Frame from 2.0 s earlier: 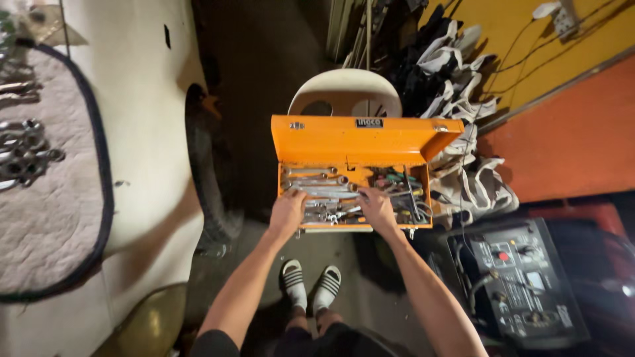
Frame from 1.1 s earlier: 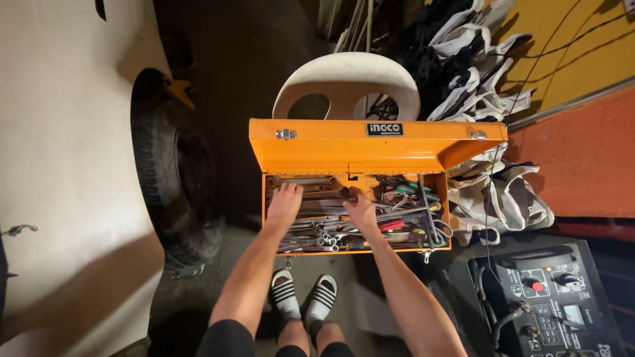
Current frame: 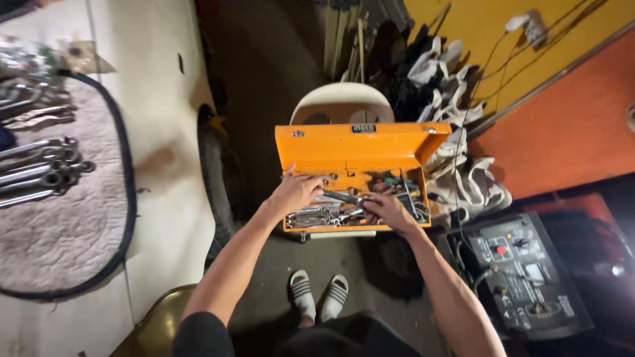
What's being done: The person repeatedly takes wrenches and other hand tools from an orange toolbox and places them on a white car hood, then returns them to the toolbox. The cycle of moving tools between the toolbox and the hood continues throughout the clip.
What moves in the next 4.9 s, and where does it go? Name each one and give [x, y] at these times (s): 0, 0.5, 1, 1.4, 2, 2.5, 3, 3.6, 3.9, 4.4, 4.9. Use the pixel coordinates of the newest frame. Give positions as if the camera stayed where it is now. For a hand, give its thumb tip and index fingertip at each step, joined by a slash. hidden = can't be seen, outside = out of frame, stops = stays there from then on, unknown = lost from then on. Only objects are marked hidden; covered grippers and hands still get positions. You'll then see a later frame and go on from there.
large ratcheting combination wrench: [342, 197] [326, 199] [266, 196] [155, 192] [36, 201] [41, 195] [19, 207] stops
left hand: [321, 192]/[320, 188] [282, 185]/[283, 184] [220, 191]/[222, 185] [111, 198]/[115, 190] [13, 218]/[4, 211] [29, 213]/[11, 205] [44, 229]/[16, 216] [85, 196]/[61, 181] [170, 177]/[154, 158] [305, 197]/[295, 175] [323, 203]/[314, 182]
right hand: [367, 204]/[365, 210] [370, 209]/[369, 214] [311, 203]/[312, 190] [203, 199]/[200, 182] [86, 203]/[82, 185] [88, 197]/[84, 178] [92, 202]/[80, 181] [130, 191]/[129, 173] [235, 170]/[243, 176] [374, 208]/[373, 182] [388, 216]/[389, 198]

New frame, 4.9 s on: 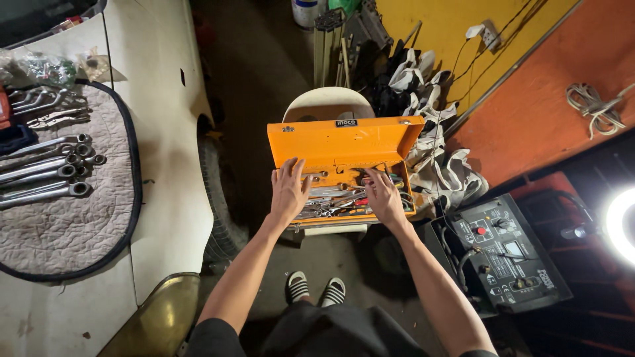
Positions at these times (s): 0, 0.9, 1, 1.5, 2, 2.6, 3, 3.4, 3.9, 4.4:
medium combination wrench: [314, 175] [314, 175] [314, 175] [314, 175] [300, 173] [309, 174] [325, 182] [292, 175] [177, 170] [64, 180]
left hand: [310, 178]/[302, 160] [285, 191]/[285, 184] [286, 195]/[287, 190] [289, 190]/[288, 184] [288, 189]/[289, 183] [276, 183]/[281, 181] [290, 186]/[293, 178] [259, 182]/[258, 171] [152, 184]/[148, 173] [48, 193]/[45, 181]
right hand: [368, 184]/[368, 169] [337, 187]/[336, 181] [331, 189]/[332, 183] [324, 182]/[328, 179] [324, 177]/[329, 178] [346, 179]/[344, 176] [365, 183]/[361, 178] [334, 176]/[333, 168] [222, 167]/[221, 155] [108, 179]/[110, 167]

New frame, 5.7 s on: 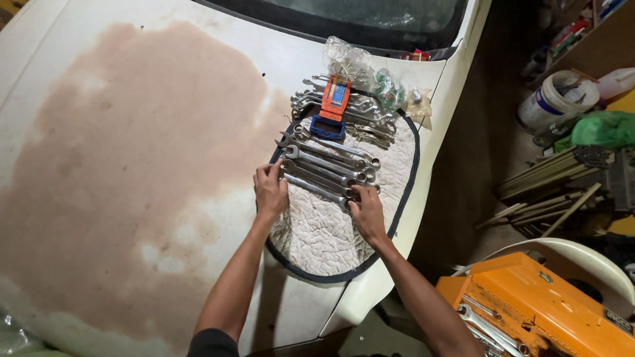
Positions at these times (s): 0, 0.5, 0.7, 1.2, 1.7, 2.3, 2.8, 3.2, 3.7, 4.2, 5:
small combination wrench: [468, 301] [468, 301] [468, 301] [468, 301] [468, 301] [468, 301] [468, 301] [468, 301] [468, 301] [462, 296] [511, 354]
left hand: [284, 180]/[280, 160] [316, 194]/[308, 175] [346, 202]/[339, 179] [462, 267]/[455, 236] [573, 353]/[570, 318] [576, 356]/[575, 323] [524, 339]/[522, 312] [477, 323]/[483, 308] [452, 299]/[454, 296] [452, 294]/[451, 292] [476, 317]/[481, 322]
right hand: [349, 200]/[352, 186] [365, 215]/[372, 198] [386, 225]/[395, 207] [511, 306]/[534, 289] outside outside outside outside/[527, 349] [476, 316]/[475, 306] [471, 308]/[476, 294] outside

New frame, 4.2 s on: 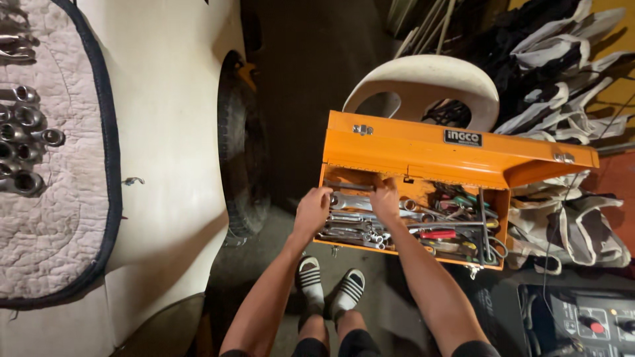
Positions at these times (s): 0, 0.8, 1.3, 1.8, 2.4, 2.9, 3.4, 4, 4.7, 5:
small combination wrench: [350, 187] [387, 244] [436, 283] [342, 242] [102, 188] outside outside outside outside outside
left hand: [328, 195]/[329, 191] [344, 216]/[355, 218] [382, 248]/[389, 240] [292, 216]/[299, 204] [95, 171]/[101, 160] outside outside outside [32, 134]/[8, 105] [133, 159]/[103, 117]
right hand: [373, 191]/[375, 173] [430, 252]/[425, 243] [493, 300]/[479, 280] [401, 242]/[395, 226] [161, 191]/[164, 170] [48, 88]/[49, 76] [62, 77]/[67, 64] [49, 77]/[47, 65] [91, 127]/[95, 95] [211, 176]/[221, 140]

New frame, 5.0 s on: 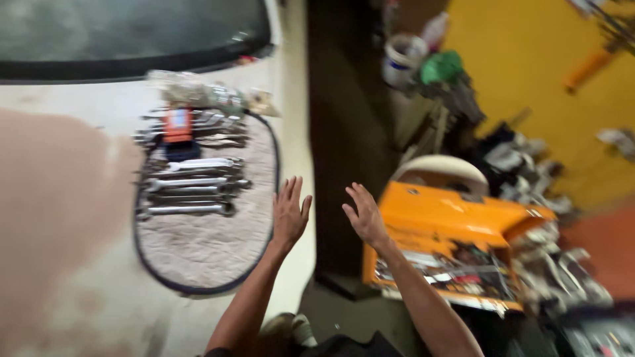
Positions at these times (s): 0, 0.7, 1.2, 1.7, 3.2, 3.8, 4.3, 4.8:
extra-large silver combination wrench: [404, 256] [404, 256] [404, 256] [404, 256] [404, 256] [406, 249] [420, 239] [455, 248]
left hand: [309, 197]/[298, 178] [414, 246]/[404, 224] [420, 253]/[419, 236] [405, 256]/[407, 246] [374, 253]/[375, 244] [386, 245]/[386, 240] [387, 232]/[383, 227] [398, 235]/[398, 232]
right hand: [344, 205]/[349, 188] [470, 268]/[477, 251] [488, 279]/[491, 262] [481, 278]/[480, 266] [426, 264]/[425, 253] [424, 263]/[421, 257] [450, 253]/[449, 246] [500, 267]/[503, 255]

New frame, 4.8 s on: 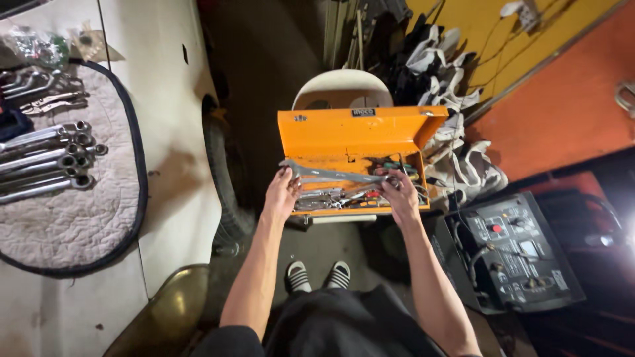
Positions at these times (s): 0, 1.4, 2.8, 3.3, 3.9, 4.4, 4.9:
extra-large silver combination wrench: [337, 176] [118, 175] [44, 129] [11, 130] stops
left hand: [288, 171]/[290, 168] [73, 198]/[66, 193] [17, 162]/[4, 157] [68, 158]/[43, 145] [244, 173]/[229, 152] [306, 178]/[294, 157] [304, 176]/[292, 154]
right hand: [385, 185]/[390, 173] [170, 173]/[175, 158] [110, 124]/[104, 100] [140, 145]/[135, 119] [297, 186]/[305, 161] [362, 196]/[370, 173] [363, 188]/[370, 168]

